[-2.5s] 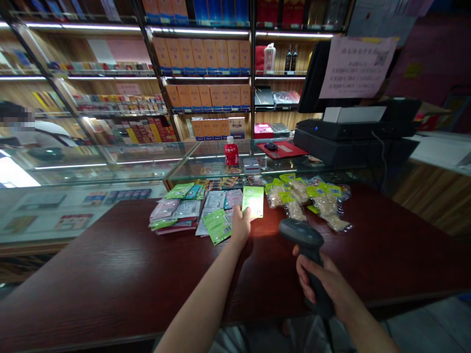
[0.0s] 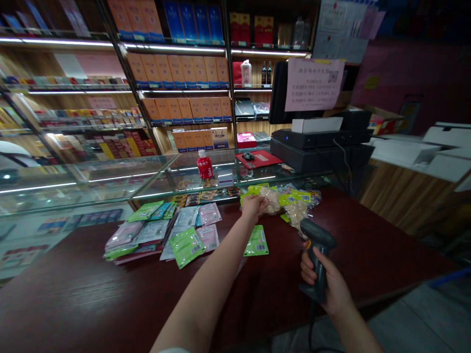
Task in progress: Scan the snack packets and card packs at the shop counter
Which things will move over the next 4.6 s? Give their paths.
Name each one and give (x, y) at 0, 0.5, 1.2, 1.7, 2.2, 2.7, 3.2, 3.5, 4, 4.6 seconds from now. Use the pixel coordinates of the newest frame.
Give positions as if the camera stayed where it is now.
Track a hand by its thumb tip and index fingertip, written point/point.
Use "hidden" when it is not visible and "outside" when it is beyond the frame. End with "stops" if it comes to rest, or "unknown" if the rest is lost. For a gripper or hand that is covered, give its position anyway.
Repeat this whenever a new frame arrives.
dark gray barcode scanner: (317, 255) (319, 255) (319, 260) (318, 262) (317, 260) (316, 260) (303, 266) (289, 276) (297, 273) (316, 256)
green packet: (187, 247) (187, 247) (187, 247) (195, 248) (194, 247) (232, 225) (238, 229) (236, 229) (236, 229) (249, 230)
left hand: (266, 195)/(262, 198) (260, 216)/(261, 217) (243, 240)/(244, 227) (198, 247)/(188, 233) (196, 239)/(183, 226) (228, 214)/(223, 215) (241, 228)/(231, 218) (239, 226)/(236, 219) (239, 226)/(235, 219) (249, 227)/(247, 221)
right hand: (313, 248)/(308, 248) (313, 248)/(308, 249) (312, 254)/(310, 253) (311, 256)/(309, 254) (311, 254)/(309, 253) (311, 254)/(311, 256) (294, 263)/(290, 259) (275, 282)/(279, 278) (284, 272)/(285, 270) (311, 247)/(308, 251)

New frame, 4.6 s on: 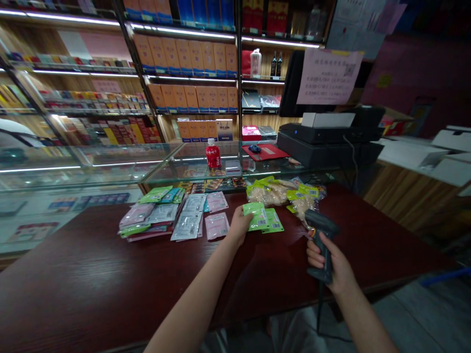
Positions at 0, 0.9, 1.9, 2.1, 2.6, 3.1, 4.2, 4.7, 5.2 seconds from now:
dark gray barcode scanner: (322, 242) (324, 241) (325, 244) (325, 245) (316, 248) (287, 261) (327, 243) stops
green packet: (255, 217) (269, 217) (265, 220) stops
pink packet: (217, 226) (217, 226) (221, 230) (228, 224) (240, 210) (237, 208) (247, 215) (281, 218) (284, 216)
left hand: (255, 214)/(253, 208) (277, 234)/(280, 224) (222, 241)/(218, 217) (229, 236)/(226, 204) (239, 222)/(240, 217) (239, 221)/(237, 214) (251, 225)/(244, 217) (283, 226)/(275, 213) (283, 235)/(285, 222)
right hand: (317, 233)/(313, 238) (320, 235)/(313, 235) (320, 239)/(315, 240) (320, 238)/(316, 240) (308, 243)/(303, 242) (273, 265)/(276, 263) (324, 236)/(322, 239) stops

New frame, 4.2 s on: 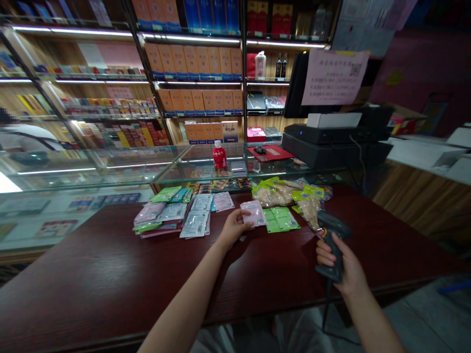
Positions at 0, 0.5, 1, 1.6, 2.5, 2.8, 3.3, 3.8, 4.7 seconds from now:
dark gray barcode scanner: (333, 242) (334, 242) (332, 241) (332, 243) (332, 244) (314, 250) (288, 261) (291, 259) (306, 223)
pink packet: (253, 214) (286, 217) stops
pink packet: (224, 201) (224, 201) (224, 201) (225, 202) (230, 208) (239, 205) (238, 205) stops
left hand: (257, 224)/(250, 216) (288, 225)/(280, 213) (288, 235)/(290, 221) (235, 210)/(229, 201) (230, 212)/(226, 208) (240, 209)/(235, 209) (240, 210)/(235, 212) (240, 209)/(236, 211) (237, 206)/(233, 207)
right hand: (329, 236)/(328, 238) (330, 235)/(326, 236) (329, 234)/(326, 236) (328, 238)/(326, 239) (328, 238)/(325, 239) (305, 246)/(303, 245) (273, 265)/(276, 264) (276, 260)/(279, 259) (299, 221)/(297, 223)

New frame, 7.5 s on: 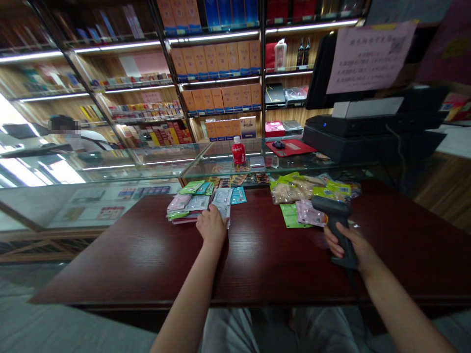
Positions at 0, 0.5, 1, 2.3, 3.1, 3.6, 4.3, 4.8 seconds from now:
dark gray barcode scanner: (337, 225) (334, 224) (320, 230) (342, 219) (341, 221) (338, 223) (335, 223) (319, 182)
silver-white packet: (220, 212) (245, 206) (270, 200) (288, 212) stops
silver-white packet: (223, 195) (223, 195) (223, 195) (223, 195) (223, 195) (223, 195) (222, 189) (248, 191)
right hand: (334, 224)/(327, 224) (331, 224)/(324, 224) (316, 236)/(309, 233) (339, 215)/(333, 218) (337, 217)/(330, 219) (334, 219)/(327, 220) (330, 218)/(324, 221) (315, 184)/(313, 181)

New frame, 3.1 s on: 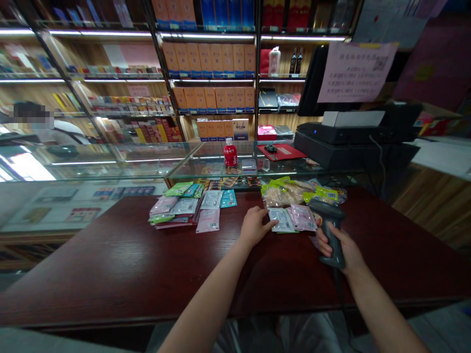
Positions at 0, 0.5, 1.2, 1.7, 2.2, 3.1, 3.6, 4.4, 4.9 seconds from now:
dark gray barcode scanner: (330, 227) (328, 230) (325, 230) (311, 189) (302, 203) (292, 209) (324, 197) stops
silver-white packet: (211, 199) (211, 199) (212, 193) (239, 195) (249, 196) (246, 194) (249, 198) (263, 199) (280, 216)
left hand: (275, 222)/(269, 213) (225, 206)/(215, 197) (217, 203)/(216, 190) (243, 198)/(238, 195) (247, 200)/(240, 199) (243, 199)/(237, 198) (249, 202)/(241, 202) (260, 207)/(253, 207) (280, 229)/(278, 217)
right hand: (327, 224)/(320, 225) (324, 225)/(317, 226) (321, 224)/(314, 227) (307, 191)/(304, 188) (292, 212)/(291, 210) (286, 220)/(287, 215) (326, 194)/(315, 200) (326, 193)/(316, 200) (326, 193)/(318, 202)

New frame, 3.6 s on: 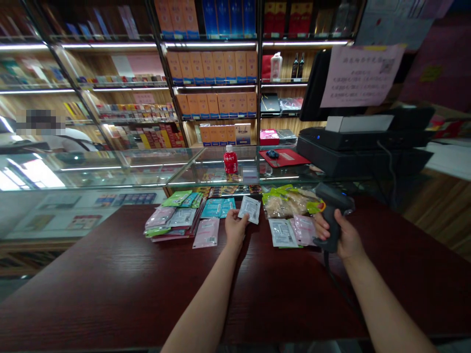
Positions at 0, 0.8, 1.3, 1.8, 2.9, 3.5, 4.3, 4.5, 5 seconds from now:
dark gray barcode scanner: (331, 212) (331, 211) (331, 211) (331, 213) (327, 214) (312, 220) (302, 225) (301, 225) (305, 223)
silver-white packet: (249, 210) (265, 213) (283, 231) (283, 235) stops
teal packet: (211, 208) (211, 208) (211, 208) (211, 208) (219, 204) (239, 204) (252, 208) stops
left hand: (250, 214)/(242, 213) (261, 221)/(254, 220) (283, 245)/(281, 230) (267, 224)/(266, 214) (222, 212)/(214, 201) (240, 207)/(235, 206) (254, 216)/(247, 217) stops
right hand: (333, 209)/(321, 214) (333, 208)/(322, 214) (333, 208)/(324, 216) (331, 209)/(322, 214) (327, 212)/(320, 218) (309, 224)/(301, 221) (298, 231)/(291, 230) (298, 232)/(291, 230) (303, 226)/(294, 225)

